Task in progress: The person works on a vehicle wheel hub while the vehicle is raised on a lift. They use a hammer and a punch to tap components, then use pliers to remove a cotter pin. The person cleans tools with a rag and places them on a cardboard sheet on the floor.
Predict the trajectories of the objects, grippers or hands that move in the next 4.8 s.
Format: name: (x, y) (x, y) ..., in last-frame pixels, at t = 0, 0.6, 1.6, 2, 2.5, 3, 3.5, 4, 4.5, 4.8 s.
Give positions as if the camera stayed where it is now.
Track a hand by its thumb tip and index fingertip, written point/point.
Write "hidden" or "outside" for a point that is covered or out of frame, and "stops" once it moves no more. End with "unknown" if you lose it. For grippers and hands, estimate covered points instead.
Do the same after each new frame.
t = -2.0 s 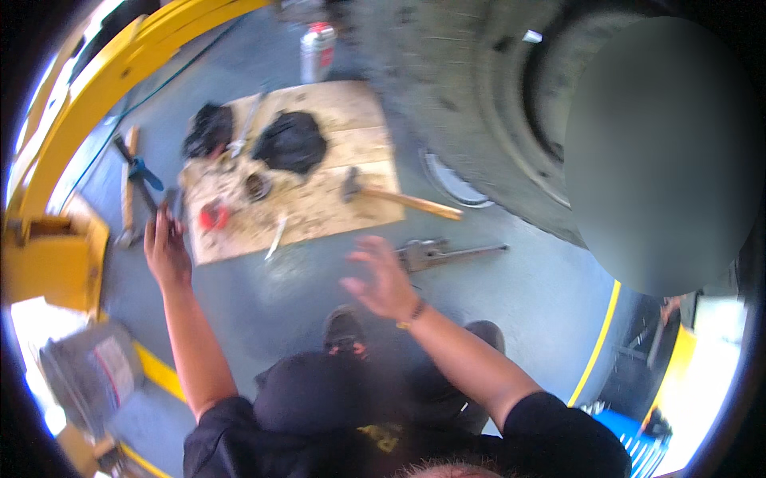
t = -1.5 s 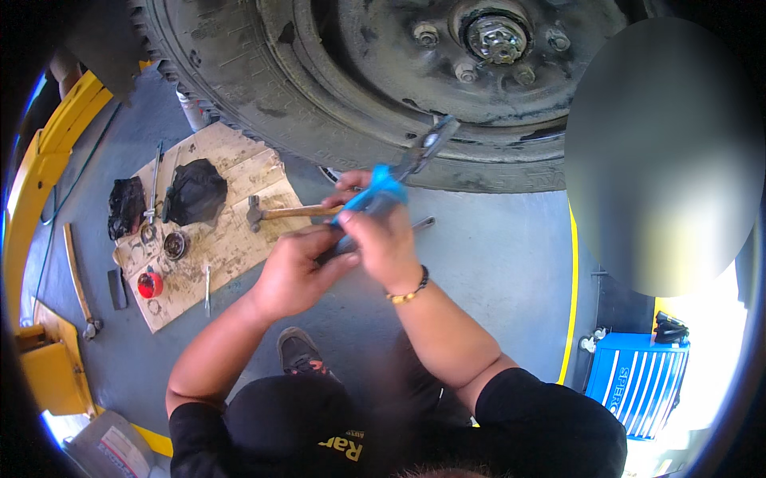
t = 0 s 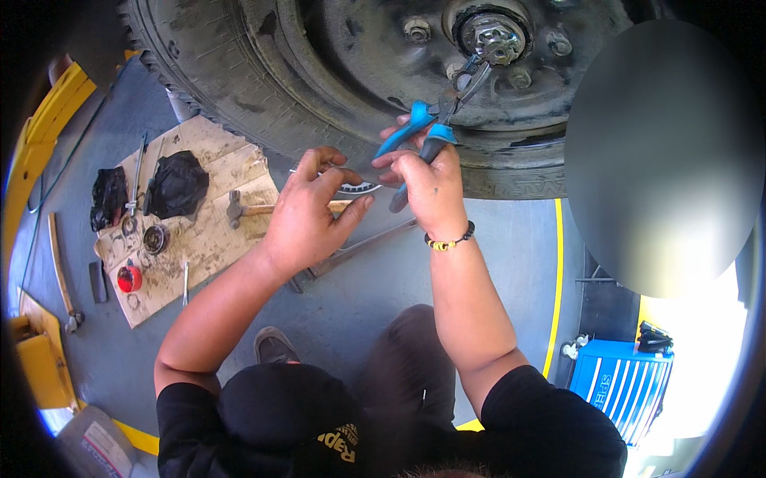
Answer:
blue-handled pliers: (433, 123) (429, 125) (427, 118) (427, 119) (484, 149) (485, 150) (510, 115) (535, 128) (530, 133) (378, 291)
left hand: (364, 203)/(352, 180) (473, 30)/(503, 16) (461, 26)/(509, 32) (465, 35)/(509, 35) (367, 197)/(375, 150) (458, 276)/(512, 297) (564, 307)/(613, 284) (614, 235)/(631, 206) (569, 275)/(596, 265) (356, 345)/(367, 335)
right hand: (399, 160)/(398, 123) (390, 166)/(392, 124) (395, 157)/(393, 120) (392, 155)/(393, 125) (465, 187)/(444, 171) (481, 192)/(454, 170) (546, 143)/(522, 160) (555, 153)/(504, 153) (550, 190)/(494, 172) (378, 322)/(369, 302)

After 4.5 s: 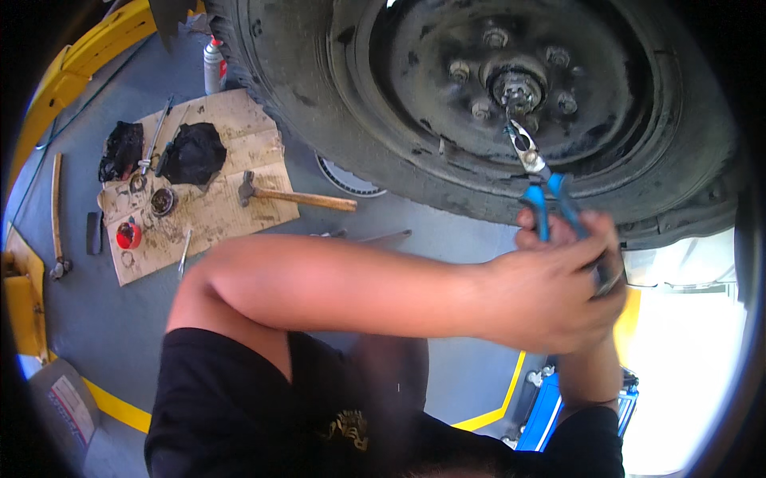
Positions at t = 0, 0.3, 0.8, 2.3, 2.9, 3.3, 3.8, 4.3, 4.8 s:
blue-handled pliers: (542, 182) (384, 291) (259, 263) (519, 94) (519, 91) (519, 96) (520, 96) (526, 100) (529, 99)
ball-peen hammer with wooden handle: (294, 197) (294, 197) (309, 202) (529, 233) (544, 193) (521, 223) (523, 251) (512, 221) (535, 206)
left hand: (554, 295)/(576, 289) (355, 336)/(367, 328) (262, 281)/(250, 263) (474, 92)/(520, 65) (480, 98)/(522, 69) (482, 104)/(520, 71) (487, 104)/(524, 73) (484, 94)/(526, 73) (483, 107)/(521, 88)
right hand: (549, 227)/(509, 206) (378, 319)/(373, 301) (315, 218)/(314, 204) (546, 228)/(572, 214) (534, 225)/(561, 214) (526, 226)/(555, 221) (527, 251)/(554, 234) (512, 246)/(535, 230) (519, 246)/(547, 237)

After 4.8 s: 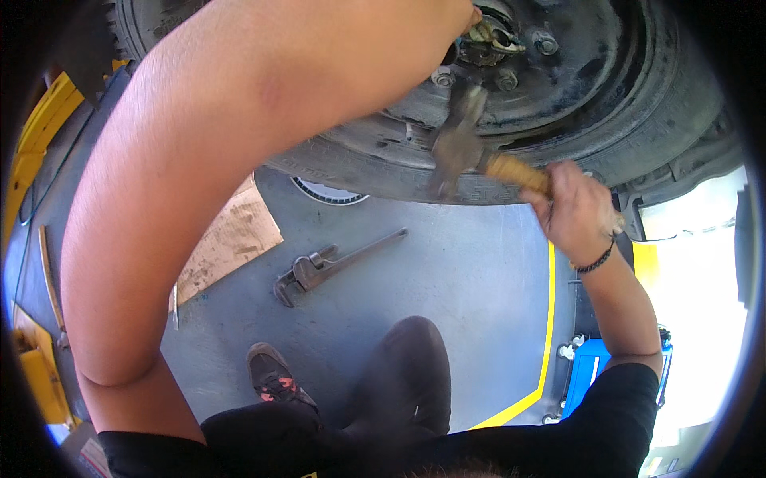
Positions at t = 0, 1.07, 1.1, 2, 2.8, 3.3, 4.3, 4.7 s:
blue-handled pliers: (469, 38) (251, 334) (252, 335) (262, 341) (255, 346) (235, 324) (230, 329) (230, 329)
ball-peen hammer with wooden handle: (515, 171) (538, 263) (539, 265) (564, 228) (559, 147) (427, 296) (329, 327) (327, 327)
black metal hub dust cap: hidden (150, 254) (150, 254) (150, 254) (150, 254) (150, 254) (173, 244) (342, 212)
left hand: (409, 63)/(456, 31) (234, 350)/(247, 327) (233, 352)/(246, 329) (241, 356)/(255, 337) (239, 363)/(252, 341) (234, 338)/(229, 314) (180, 251)/(167, 228) (328, 240)/(363, 182)
right hand: (508, 222)/(539, 204) (562, 215)/(578, 199) (565, 215)/(580, 200) (557, 206)/(586, 187) (551, 187)/(573, 172) (426, 310)/(436, 298) (324, 337)/(325, 323) (318, 335)/(320, 324)

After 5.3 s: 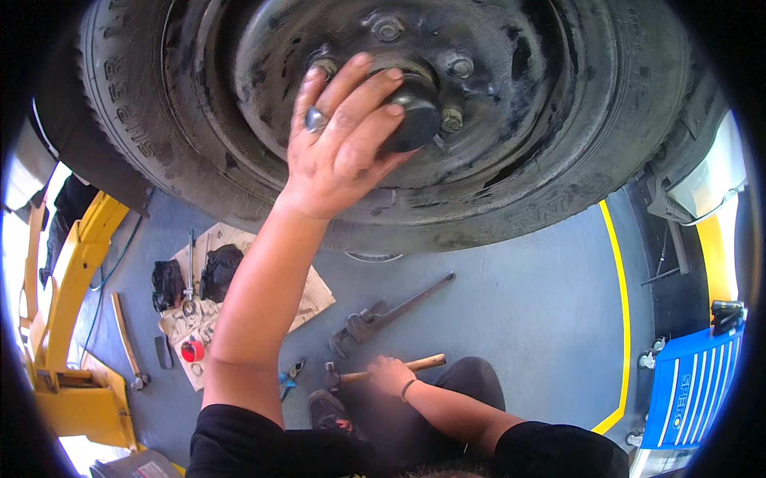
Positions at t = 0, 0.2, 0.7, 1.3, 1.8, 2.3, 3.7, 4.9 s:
ball-peen hammer with wooden handle: (381, 372) (379, 371) (386, 368) (487, 208) (484, 235) (458, 223) (480, 361) (521, 363)
black metal hub dust cap: (407, 116) (392, 113) (403, 110) (403, 108) (403, 97) stops
slim steel punch: (243, 356) (243, 356) (243, 356) (243, 356) (243, 356) (243, 356) (397, 168) (422, 147)
left hand: (412, 146)/(399, 111) (397, 145)/(376, 111) (394, 140)/(387, 88) (401, 141)/(371, 64) (358, 208)/(306, 150) (309, 374)/(296, 357) (406, 140)/(406, 123) (421, 137)/(435, 112)
right hand: (372, 379)/(373, 370) (370, 379)/(372, 370) (380, 372)/(389, 361) (466, 231)/(468, 221) (451, 231)/(474, 222) (435, 276)/(454, 263) (458, 372)/(469, 342) (487, 319)/(511, 297)

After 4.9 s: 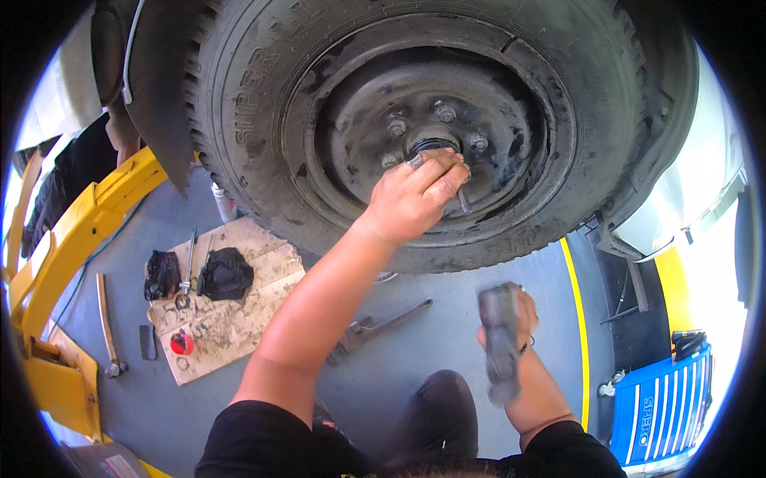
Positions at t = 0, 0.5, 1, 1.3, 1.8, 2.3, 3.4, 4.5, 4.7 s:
ball-peen hammer with wooden handle: (503, 335) (464, 362) (481, 344) (481, 341) (498, 338) (491, 336) (522, 332) (542, 321) (554, 304)
slim steel punch: (461, 191) (407, 248) (429, 233) (434, 228) (434, 224) (430, 222) (434, 249) (455, 195) (444, 216)
left hand: (447, 184)/(463, 172) (416, 251)/(428, 242) (434, 233)/(445, 224) (434, 227)/(444, 218) (433, 224)/(445, 215) (430, 223)/(445, 213) (439, 236)/(452, 231) (453, 184)/(463, 172) (450, 215)/(459, 199)
right hand: (480, 302)/(493, 292) (455, 364)/(458, 357) (469, 323)/(471, 321) (464, 328)/(477, 317) (468, 315)/(481, 307) (481, 302)/(483, 301) (491, 336)/(499, 311) (502, 287)/(517, 279) (512, 314)/(517, 298)

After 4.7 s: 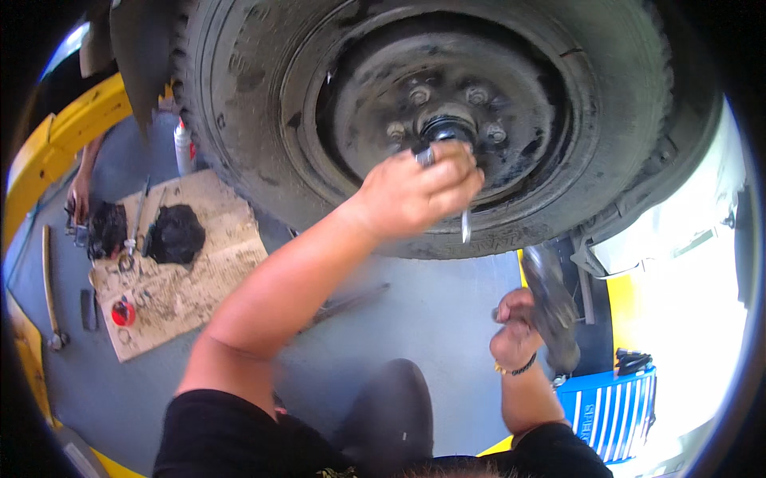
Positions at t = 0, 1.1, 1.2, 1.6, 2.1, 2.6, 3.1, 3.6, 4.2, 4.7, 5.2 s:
ball-peen hammer with wooden handle: (541, 311) (466, 293) (481, 331) (485, 317) (501, 315) (506, 312) (493, 268) (487, 369) (467, 324) (481, 316) (468, 329)
slim steel punch: (466, 206) (443, 211) (442, 211) (430, 199) (442, 185) (444, 184) (438, 181) (470, 237) (463, 203) (469, 201) (473, 197)
left hand: (456, 204)/(474, 190) (426, 204)/(443, 195) (427, 204)/(443, 195) (427, 189)/(435, 177) (437, 170)/(450, 159) (440, 168)/(451, 156) (436, 164)/(450, 154) (467, 211)/(486, 206) (466, 185)/(480, 180) (469, 185)/(481, 175) (474, 180)/(486, 172)
right hand: (499, 315)/(504, 300) (462, 289)/(470, 300) (457, 287)/(467, 299) (463, 315)/(476, 304) (490, 302)/(507, 278) (496, 292)/(516, 275) (491, 297)/(510, 275) (471, 360)/(486, 343) (443, 327)/(446, 308) (433, 300)/(444, 290) (444, 305)/(436, 291)

